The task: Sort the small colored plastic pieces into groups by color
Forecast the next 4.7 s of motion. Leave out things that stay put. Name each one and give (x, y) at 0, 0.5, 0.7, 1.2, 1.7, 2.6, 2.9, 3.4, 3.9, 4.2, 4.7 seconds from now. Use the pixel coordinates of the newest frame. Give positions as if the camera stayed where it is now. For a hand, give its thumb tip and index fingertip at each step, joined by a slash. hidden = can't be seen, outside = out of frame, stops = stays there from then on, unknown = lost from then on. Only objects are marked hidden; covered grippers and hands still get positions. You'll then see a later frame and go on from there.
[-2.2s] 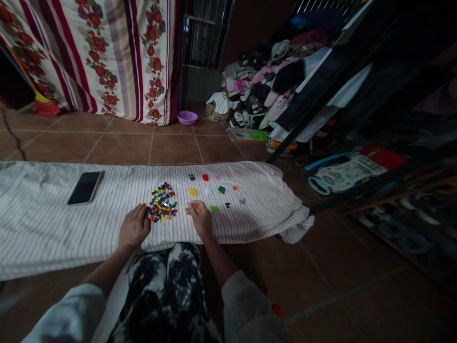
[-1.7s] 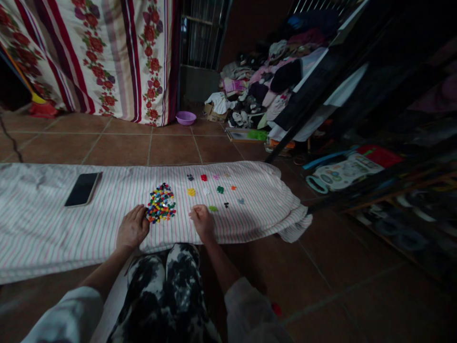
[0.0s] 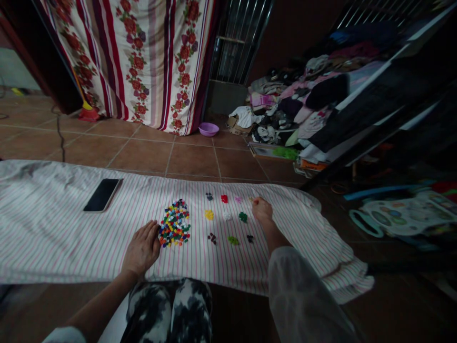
right hand: (255, 203)/(252, 203) (237, 196)/(233, 193) (202, 197)/(197, 195) (175, 205)/(172, 200) (165, 225)/(161, 216) (162, 221)/(161, 209) (159, 217)/(160, 206) unknown

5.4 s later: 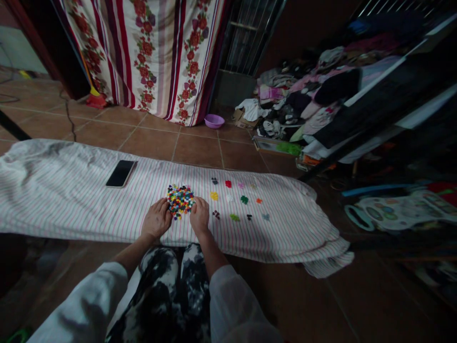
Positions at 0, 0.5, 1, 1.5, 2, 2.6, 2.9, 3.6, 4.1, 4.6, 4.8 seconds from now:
small beige plastic piece: (191, 201) (192, 201) (198, 203) (198, 204) (254, 189) (255, 188) (254, 188) hidden hidden hidden hidden
left hand: (169, 212)/(171, 205) (170, 212)/(172, 206) (170, 213)/(171, 206) (171, 214)/(171, 213) (171, 214)/(171, 213) (170, 212)/(172, 204) (170, 212)/(172, 203) (170, 211)/(171, 204) (169, 211)/(171, 205) (175, 211)/(176, 199) (186, 214)/(186, 200)
right hand: (196, 205)/(192, 198) (194, 202)/(192, 200) (198, 202)/(196, 201) (199, 203)/(197, 202) (253, 190)/(251, 188) (256, 190)/(252, 189) (257, 190)/(252, 189) (201, 205)/(194, 202) (198, 212)/(193, 204) stops

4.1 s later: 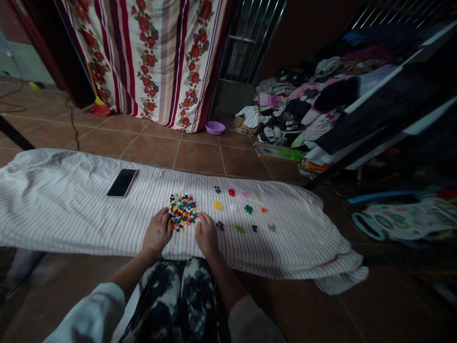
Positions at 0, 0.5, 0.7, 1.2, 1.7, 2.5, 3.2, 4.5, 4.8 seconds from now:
left hand: (170, 222)/(173, 216) (176, 223)/(177, 209) (188, 226)/(188, 211) (194, 217)/(191, 203) (187, 229)/(190, 215) (193, 212)/(194, 198) (182, 228)/(187, 214) (169, 220)/(169, 208) (167, 219)/(169, 208)
right hand: (201, 223)/(195, 214) (201, 223)/(197, 213) (201, 223)/(197, 213) (201, 222)/(198, 212) (201, 222)/(197, 213) (201, 223)/(197, 214) (201, 223)/(197, 214) (192, 200)/(188, 200) (190, 198)/(187, 200)

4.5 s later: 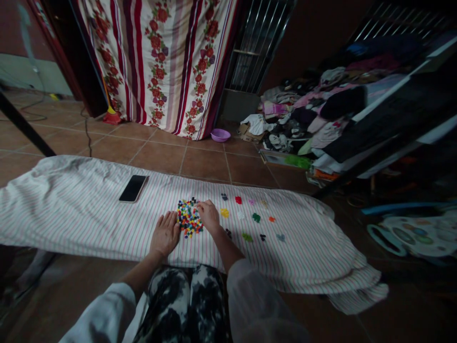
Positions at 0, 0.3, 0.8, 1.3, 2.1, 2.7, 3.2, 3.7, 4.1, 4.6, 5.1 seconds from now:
small beige plastic piece: hidden hidden (195, 205) (199, 203) (264, 205) (266, 205) hidden hidden hidden hidden hidden
small beige plastic piece: hidden hidden hidden hidden hidden hidden hidden hidden hidden (183, 199) (195, 198)
right hand: (200, 207)/(196, 207) (197, 205)/(194, 207) (196, 203)/(195, 205) (199, 205)/(198, 204) (266, 206)/(263, 204) (268, 208)/(266, 205) (267, 208)/(269, 201) (234, 196)/(230, 192) (187, 199)/(182, 199) (184, 198)/(181, 199) (197, 200)/(194, 199)

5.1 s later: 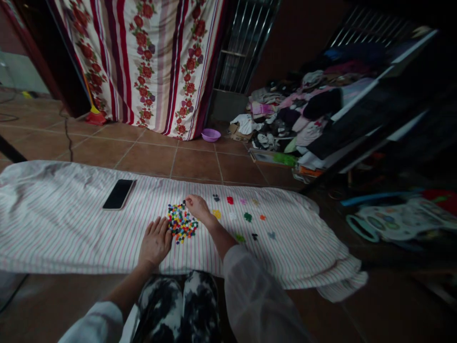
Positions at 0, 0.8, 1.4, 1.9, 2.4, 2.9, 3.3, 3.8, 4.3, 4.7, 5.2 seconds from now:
small beige plastic piece: (186, 201) (260, 208) (258, 204) hidden hidden hidden hidden hidden hidden hidden hidden
small yellow plastic piece: hidden hidden hidden hidden hidden hidden (197, 219) (198, 219) (212, 210) (218, 210) (214, 211)
right hand: (188, 203)/(185, 202) (262, 211)/(260, 208) (259, 208)/(258, 201) (261, 208)/(261, 201) unknown

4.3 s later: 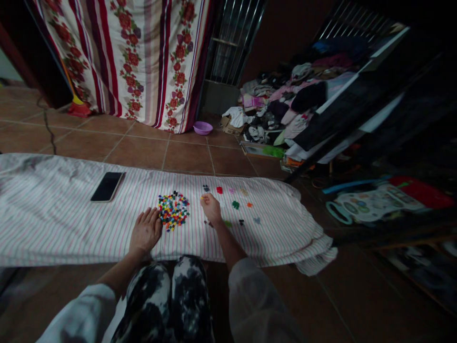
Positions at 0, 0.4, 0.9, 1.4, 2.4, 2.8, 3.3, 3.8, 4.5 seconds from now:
small white plastic piece: hidden hidden hidden hidden hidden hidden hidden (180, 213) (193, 207)
right hand: (202, 200)/(201, 199) (210, 200)/(206, 200) (205, 203)/(201, 202) (204, 202)/(199, 199) (185, 204)/(180, 201) (188, 206)/(181, 202) (187, 211)/(182, 208) (180, 215)/(176, 214) (196, 211)/(191, 208)

